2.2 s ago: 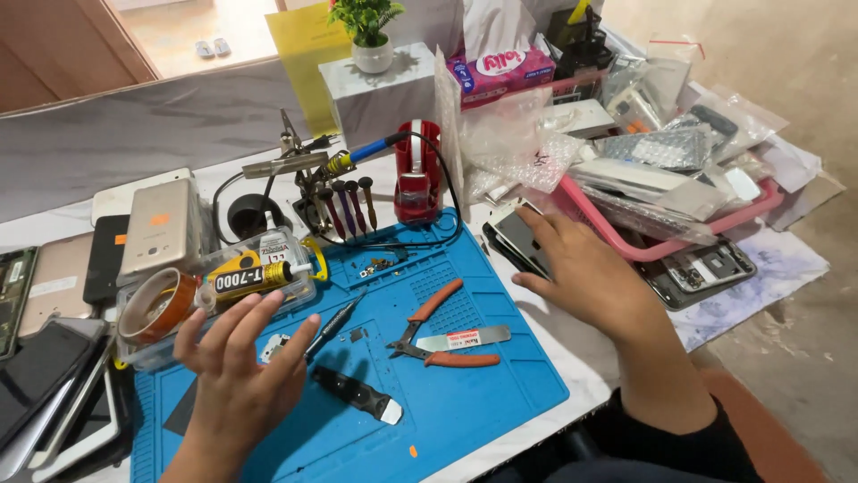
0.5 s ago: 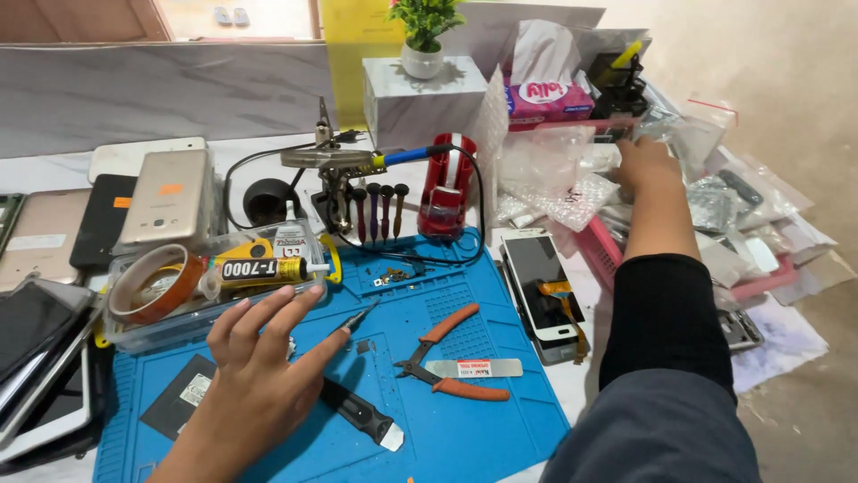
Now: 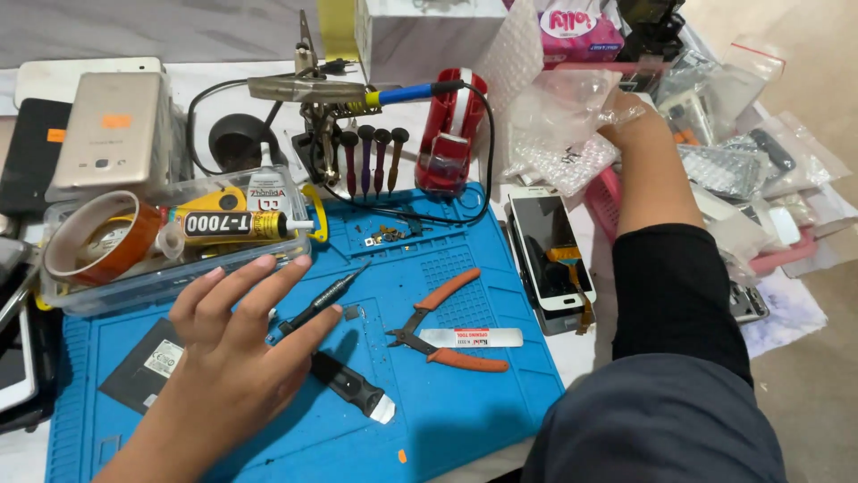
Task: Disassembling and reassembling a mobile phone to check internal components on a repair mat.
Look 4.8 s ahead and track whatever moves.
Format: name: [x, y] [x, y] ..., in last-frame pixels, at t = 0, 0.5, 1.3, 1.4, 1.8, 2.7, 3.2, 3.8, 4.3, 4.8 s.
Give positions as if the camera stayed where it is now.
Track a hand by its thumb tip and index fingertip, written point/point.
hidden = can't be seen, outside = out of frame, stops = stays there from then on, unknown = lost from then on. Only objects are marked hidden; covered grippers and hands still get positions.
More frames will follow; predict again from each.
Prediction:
clear plastic bag: hidden [620, 88] [720, 80] [716, 76] [673, 67] [326, 350] [338, 313] [344, 284] [316, 307] [337, 315]
white-front smartphone body with battery: hidden hidden [698, 87] [694, 83] [645, 90] [331, 374] [343, 341] [343, 302] [320, 307] [332, 312]
left hand: [317, 324]/[336, 317] [305, 325]/[326, 317] [308, 326]/[324, 322] [305, 326]/[324, 322] [286, 335]/[317, 317] [278, 360]/[257, 365] [321, 336]/[295, 366] [313, 378]/[288, 322] [332, 341]/[283, 339] [325, 355]/[301, 341]
right hand: [584, 131]/[581, 108] [642, 88]/[634, 77] [791, 83]/[790, 91] [787, 77]/[789, 87] outside/[782, 17] [349, 257]/[368, 269] [323, 366]/[357, 260] [335, 336]/[351, 281] [341, 309]/[369, 308] [377, 343]/[378, 294]

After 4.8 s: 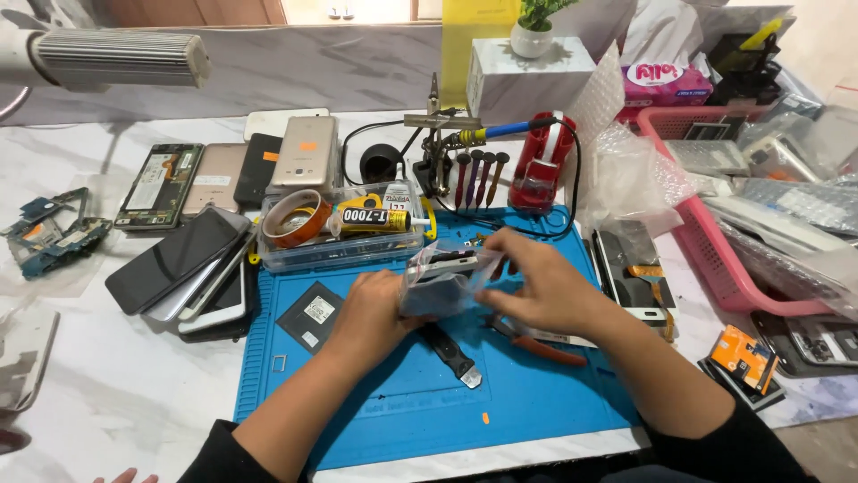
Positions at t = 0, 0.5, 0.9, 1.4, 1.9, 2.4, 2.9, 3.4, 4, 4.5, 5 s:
clear plastic bag: [446, 282] [441, 303] [434, 300] [399, 269] [395, 244] [385, 230] [376, 198] [405, 234] [460, 298] [518, 224] [646, 169]
white-front smartphone body with battery: [442, 279] [443, 302] [439, 300] [529, 230] [475, 311] [471, 315] [450, 323] stops
left hand: [430, 320]/[414, 305] [422, 312]/[416, 308] [421, 314]/[423, 297] [364, 259]/[358, 255] [348, 241]/[351, 255] [345, 249]/[346, 239] [342, 240]/[352, 231] [365, 282]/[373, 248] [422, 270]/[435, 281] [539, 236]/[560, 212] [375, 243]/[374, 243]
right hand: [478, 299]/[482, 262] [465, 275]/[444, 281] [438, 280]/[431, 272] [574, 217]/[571, 177] [505, 283]/[491, 265] [494, 286]/[486, 268] [477, 298]/[472, 272] [475, 294]/[473, 265] [502, 285]/[476, 271] [545, 240]/[555, 247] [607, 186]/[610, 152]

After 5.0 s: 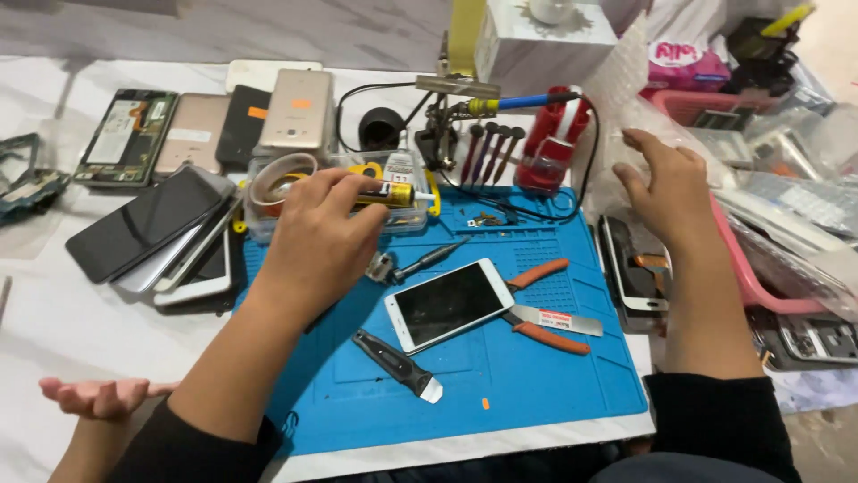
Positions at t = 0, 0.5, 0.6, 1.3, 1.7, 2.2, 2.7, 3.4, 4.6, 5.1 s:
clear plastic bag: [664, 154] [646, 156] stops
white-front smartphone body with battery: [449, 305] [449, 305] [444, 305] [469, 283] [482, 261] [471, 254] [425, 230] [363, 206] [404, 250] [419, 258]
black phone midframe: hidden hidden hidden [459, 341] [459, 341] [459, 341] [458, 340] [478, 285] [516, 242] [518, 225]
left hand: [375, 218]/[375, 217] [357, 277]/[382, 270] [360, 275]/[378, 273] [382, 265]/[386, 258] [423, 252]/[428, 246] [416, 246]/[422, 238] [397, 229]/[404, 222] [320, 200]/[336, 191] [374, 217]/[397, 223] [388, 226]/[418, 215]
right hand: [619, 170]/[626, 133] [486, 327]/[456, 256] [473, 329]/[448, 275] [504, 293]/[470, 268] [528, 250]/[472, 255] [504, 288]/[475, 255] [485, 380]/[455, 291] [509, 290]/[484, 283] [563, 277]/[514, 247] [541, 281]/[529, 226]

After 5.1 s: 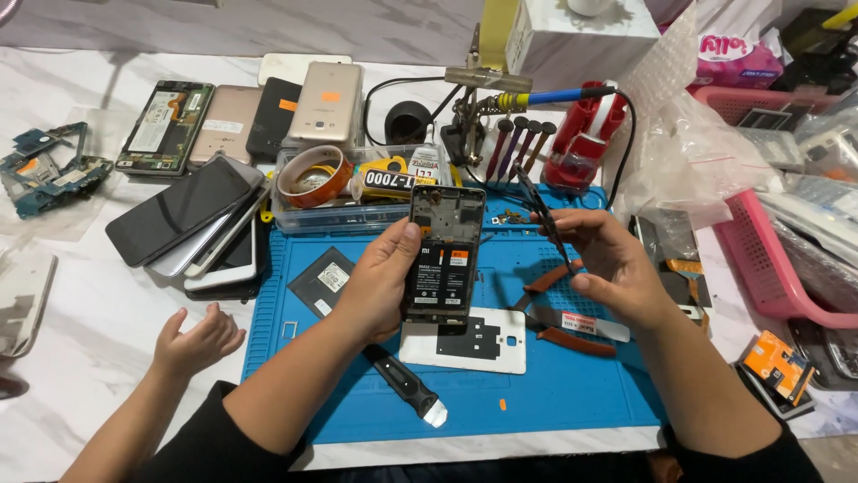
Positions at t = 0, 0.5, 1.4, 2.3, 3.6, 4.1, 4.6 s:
white-front smartphone body with battery: [444, 255] [448, 284] [390, 297] [428, 297] [464, 333] [467, 337] [465, 319]
black phone midframe: [547, 225] [539, 235] [530, 246] [530, 245] [475, 323] [468, 334] [466, 316]
left hand: [414, 222]/[444, 212] [417, 241]/[443, 234] [423, 244]/[441, 256] [415, 231]/[430, 249] [447, 264]/[472, 275] [455, 264]/[475, 278] [456, 264]/[474, 272]
right hand: [570, 283]/[558, 226] [554, 289]/[562, 228] [550, 292]/[552, 233] [551, 294]/[555, 233] [518, 317]/[474, 340] [494, 333]/[463, 341] [498, 295]/[497, 242]

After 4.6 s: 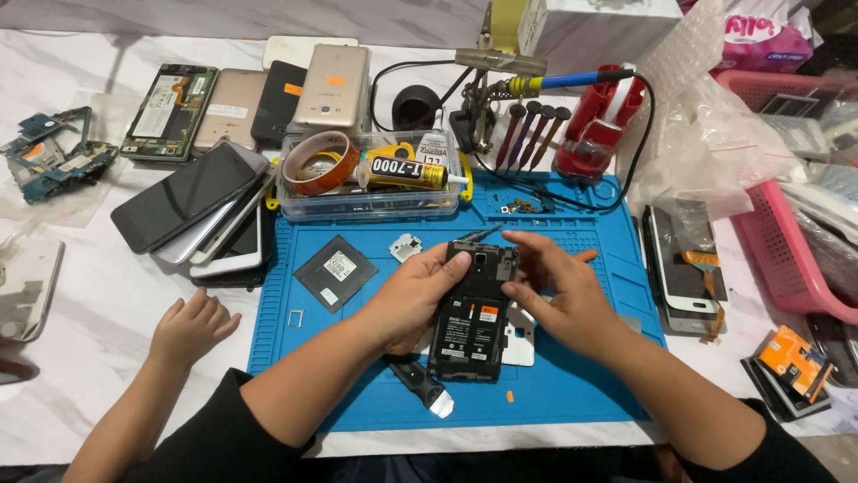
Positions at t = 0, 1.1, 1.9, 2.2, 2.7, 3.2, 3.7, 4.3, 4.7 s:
white-front smartphone body with battery: [473, 311] [444, 254] [437, 261] [443, 269] [441, 273] [447, 277] [491, 265] [479, 270] [478, 274]
black phone midframe: [475, 309] [444, 251] [435, 260] [442, 267] [439, 273] [446, 277] [490, 268] [477, 272] [477, 276]
left hand: [466, 256]/[484, 263] [395, 209]/[422, 209] [404, 218]/[411, 219] [413, 220]/[417, 219] [416, 226]/[416, 232] [421, 233]/[418, 242] [461, 255]/[451, 220] [436, 237]/[430, 252] [438, 240]/[427, 253]
right hand: [508, 288]/[507, 233] [493, 297]/[472, 289] [475, 318]/[460, 300] [469, 348]/[466, 308] [480, 326]/[465, 316] [473, 332]/[468, 317] [547, 260]/[539, 262] [522, 289]/[516, 280] [525, 287]/[511, 287]

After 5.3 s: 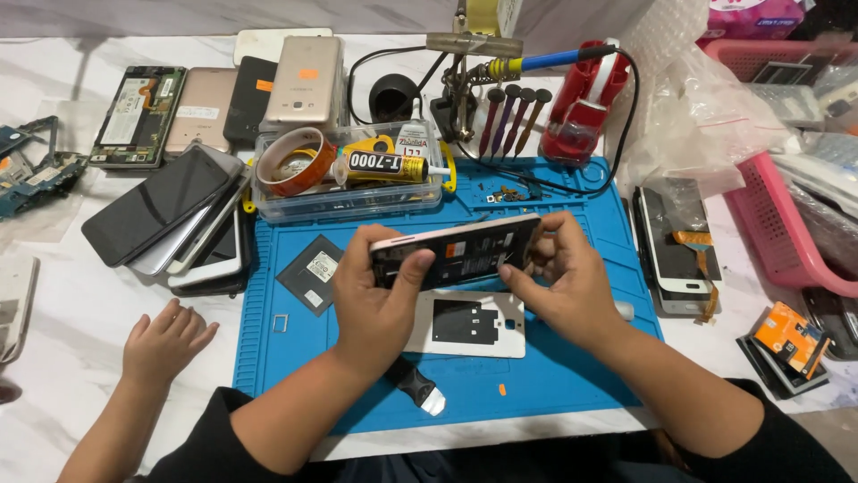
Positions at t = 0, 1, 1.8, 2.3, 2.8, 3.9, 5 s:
white-front smartphone body with battery: [456, 251] [482, 259] [464, 248] [460, 248] [463, 255] [467, 261] [503, 228]
black phone midframe: [456, 256] [490, 263] [480, 260] [463, 256] [463, 258] [467, 263] [502, 230]
left hand: [420, 251]/[405, 256] [460, 275]/[447, 281] [442, 266]/[425, 266] [434, 256]/[416, 247] [433, 251]/[410, 242] [423, 250]/[413, 250] [461, 288]/[446, 247]
right hand: [505, 268]/[519, 243] [518, 261]/[531, 233] [523, 257]/[528, 242] [520, 251]/[548, 215] [531, 247]/[522, 264] [520, 260]/[527, 258] [522, 265]/[542, 209]

